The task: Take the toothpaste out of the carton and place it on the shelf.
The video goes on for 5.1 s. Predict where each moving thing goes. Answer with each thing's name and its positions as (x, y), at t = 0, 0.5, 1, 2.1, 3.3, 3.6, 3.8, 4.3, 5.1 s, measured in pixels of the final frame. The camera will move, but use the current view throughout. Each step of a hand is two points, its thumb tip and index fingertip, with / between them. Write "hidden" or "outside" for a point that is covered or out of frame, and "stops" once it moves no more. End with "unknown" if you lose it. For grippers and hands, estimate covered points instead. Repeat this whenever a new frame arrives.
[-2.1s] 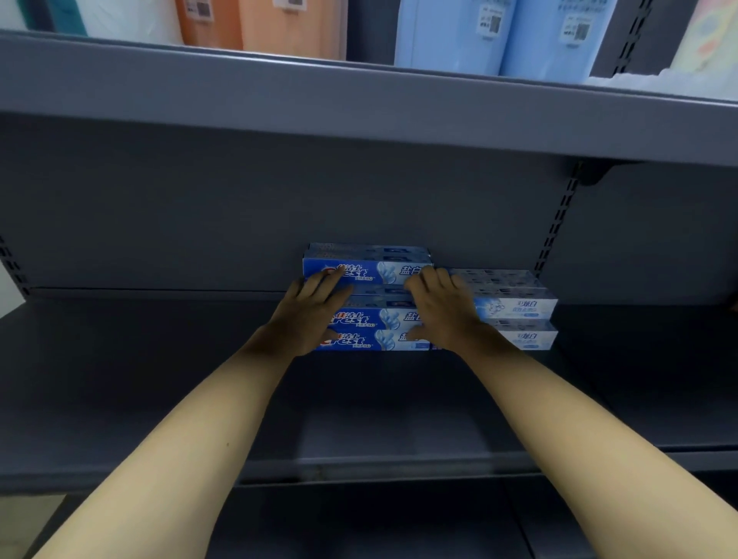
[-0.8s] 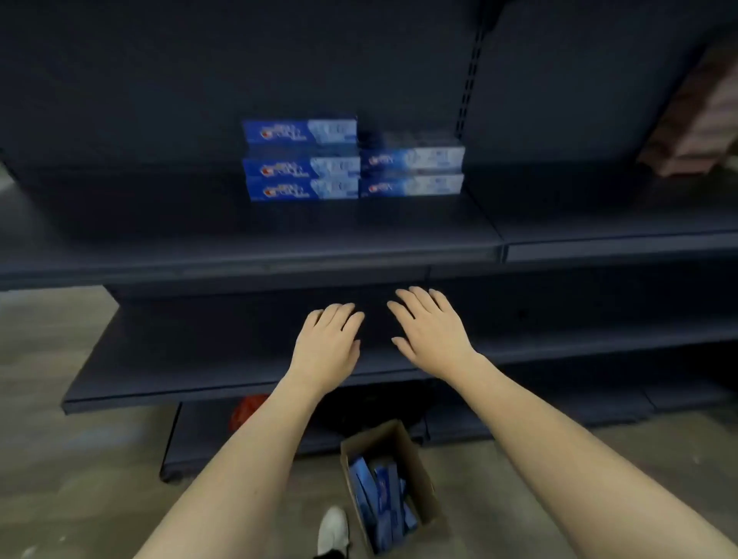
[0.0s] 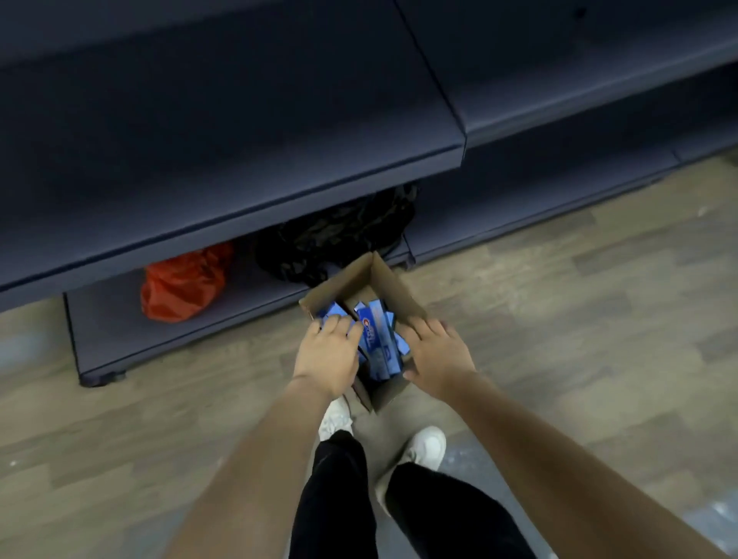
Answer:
blue Crest toothpaste box: (371, 341) (371, 341) (375, 344) (372, 339) (131, 417) hidden hidden hidden hidden
blue Crest toothpaste box: (384, 337) (384, 337) (385, 336) (390, 321) (364, 298) hidden hidden hidden hidden
left hand: (358, 345)/(363, 310) (364, 336)/(369, 328) (369, 334)/(381, 326) (374, 339)/(378, 336) (179, 423)/(187, 300) unknown
right hand: (401, 369)/(397, 318) (382, 351)/(392, 334) (379, 341)/(389, 333) (402, 317)/(404, 318) (386, 319)/(376, 295) unknown

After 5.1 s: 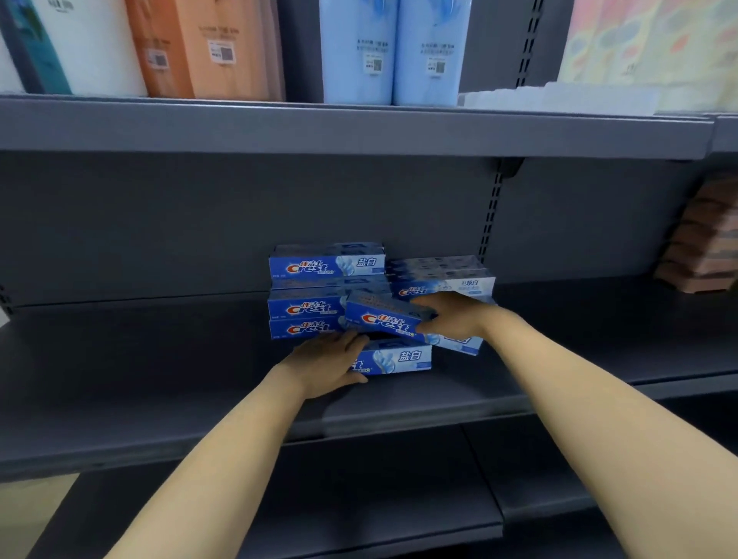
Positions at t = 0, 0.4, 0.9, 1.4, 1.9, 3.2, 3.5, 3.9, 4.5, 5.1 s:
blue Crest toothpaste box: (369, 358) (367, 364) (369, 365) (368, 365) (368, 365) (334, 313) (327, 298) (334, 287) stops
blue Crest toothpaste box: (413, 324) (386, 326) (370, 333) (364, 340) (364, 338) (335, 291) (327, 278) (333, 267) stops
left hand: (371, 371)/(369, 329) (350, 359)/(336, 335) (339, 382)/(341, 307) (341, 378)/(337, 318) (348, 381)/(347, 310) (331, 310)/(324, 263) (320, 296)/(311, 253) (316, 287)/(309, 247) (317, 287)/(308, 246) (381, 332)/(368, 290)
right hand: (416, 326)/(411, 304) (387, 329)/(372, 309) (371, 341)/(356, 321) (372, 335)/(373, 325) (393, 315)/(394, 299) (381, 319)/(373, 269) (370, 302)/(361, 253) (361, 291)/(357, 248) (359, 287)/(360, 248) (378, 331)/(386, 281)

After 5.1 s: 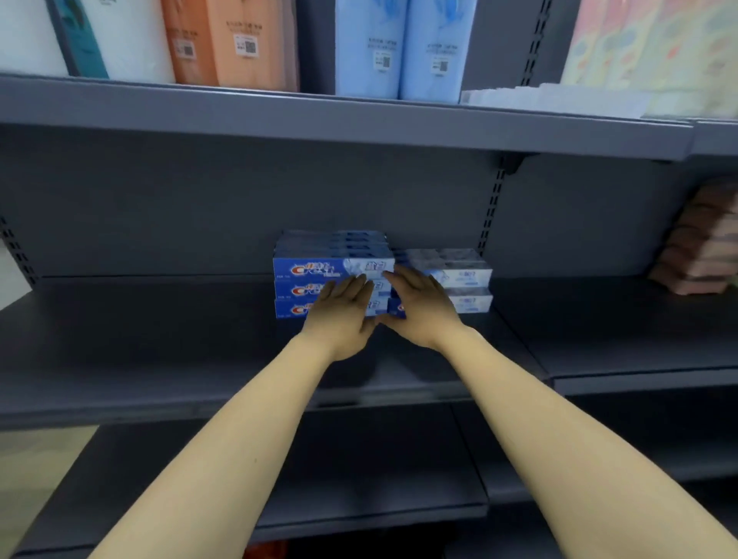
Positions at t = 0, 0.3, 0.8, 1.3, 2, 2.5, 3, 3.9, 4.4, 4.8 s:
blue Crest toothpaste box: hidden outside outside outside outside outside outside (383, 557) (363, 432) (331, 346)
blue Crest toothpaste box: hidden hidden outside outside outside outside outside outside (473, 460) (438, 349)
left hand: (379, 312)/(369, 273) (414, 405)/(408, 372) outside/(450, 528) outside outside unknown
right hand: (376, 311)/(386, 265) (428, 385)/(437, 341) outside/(497, 520) outside outside unknown

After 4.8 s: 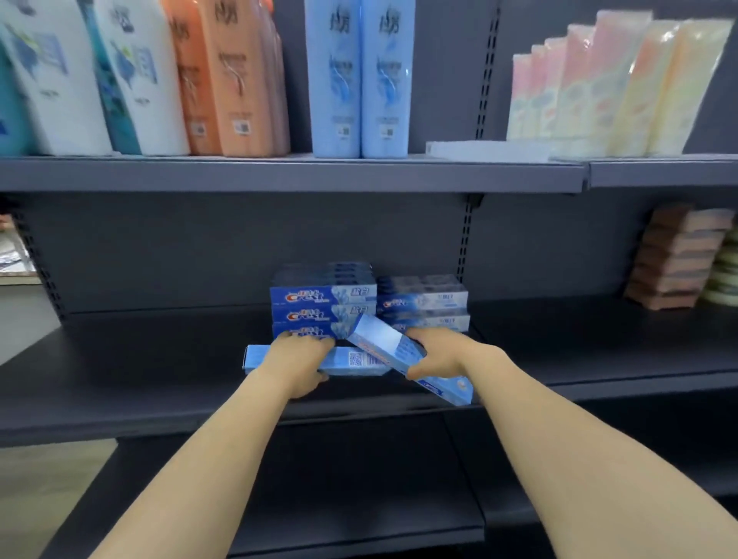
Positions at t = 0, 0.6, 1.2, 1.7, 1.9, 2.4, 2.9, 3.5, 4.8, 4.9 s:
blue Crest toothpaste box: (317, 360) (319, 362) (322, 361) (323, 370) (323, 377) (324, 377) (328, 378) (324, 364) (326, 373) (326, 373)
blue Crest toothpaste box: (409, 360) (405, 336) (393, 342) (401, 346) (402, 347) (402, 347) (401, 347) (398, 341) (389, 349) (387, 346)
left hand: (330, 366)/(329, 341) (331, 371)/(324, 353) (343, 363)/(327, 365) (340, 367)/(323, 370) (341, 376)/(330, 365) (347, 378)/(335, 346) (343, 371)/(330, 365) (349, 373)/(343, 341) (364, 346)/(364, 335) (361, 345)/(362, 335)
right hand: (406, 373)/(400, 343) (397, 351)/(396, 329) (385, 353)/(386, 325) (394, 355)/(391, 328) (397, 356)/(392, 329) (396, 358)/(391, 328) (404, 347)/(409, 328) (401, 347)/(409, 330) (406, 344)/(416, 349) (402, 344)/(417, 351)

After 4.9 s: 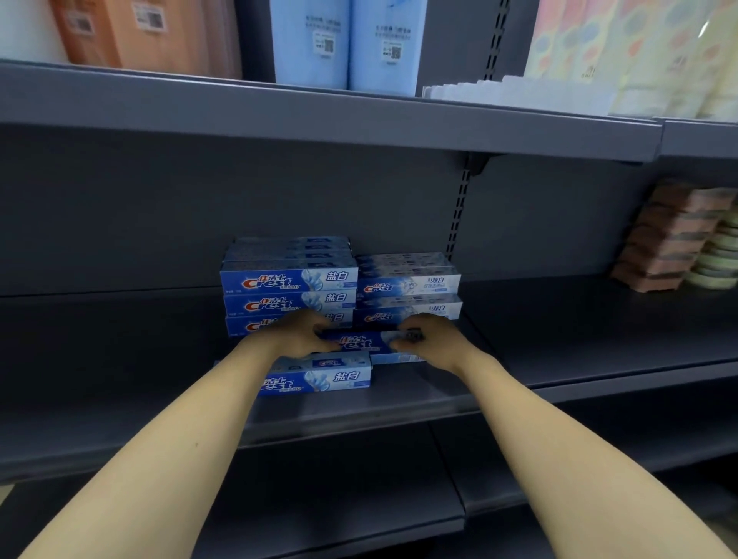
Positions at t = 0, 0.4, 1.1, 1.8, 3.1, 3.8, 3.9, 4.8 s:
blue Crest toothpaste box: (295, 376) (295, 376) (295, 376) (295, 380) (298, 340) stops
blue Crest toothpaste box: (371, 346) (344, 339) (302, 346) (298, 351) (296, 316) stops
left hand: (339, 344)/(339, 329) (306, 342)/(307, 317) (253, 352)/(255, 321) (240, 384)/(239, 332) (250, 378)/(259, 311) (292, 334)/(268, 276) (310, 354)/(292, 303) outside
right hand: (389, 342)/(407, 348) (382, 344)/(380, 316) (347, 348)/(349, 317) (354, 372)/(367, 315) (353, 354)/(346, 295) (336, 353)/(350, 297) (337, 357)/(352, 307) outside

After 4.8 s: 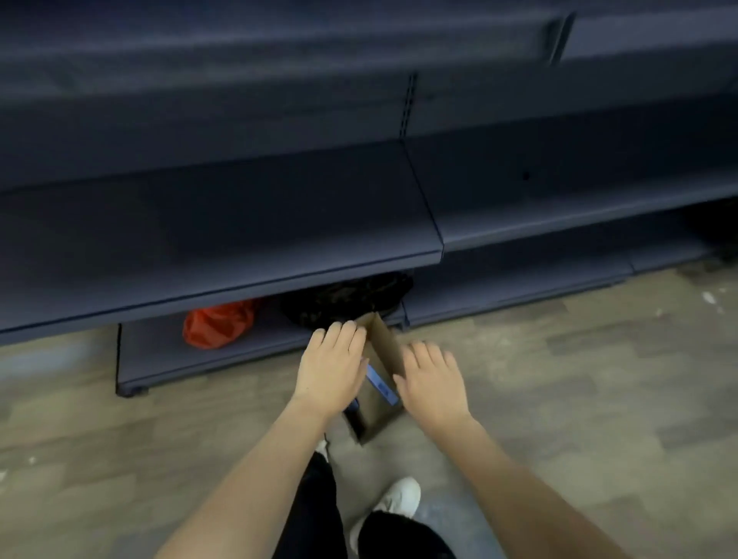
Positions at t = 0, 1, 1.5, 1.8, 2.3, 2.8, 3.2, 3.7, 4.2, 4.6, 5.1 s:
blue Crest toothpaste box: (353, 406) (353, 406) (343, 380) (338, 366) (330, 345) (283, 260) (205, 70) outside outside outside outside
blue Crest toothpaste box: (381, 385) (381, 385) (384, 376) (387, 368) (394, 348) (397, 269) (401, 43) outside outside outside outside

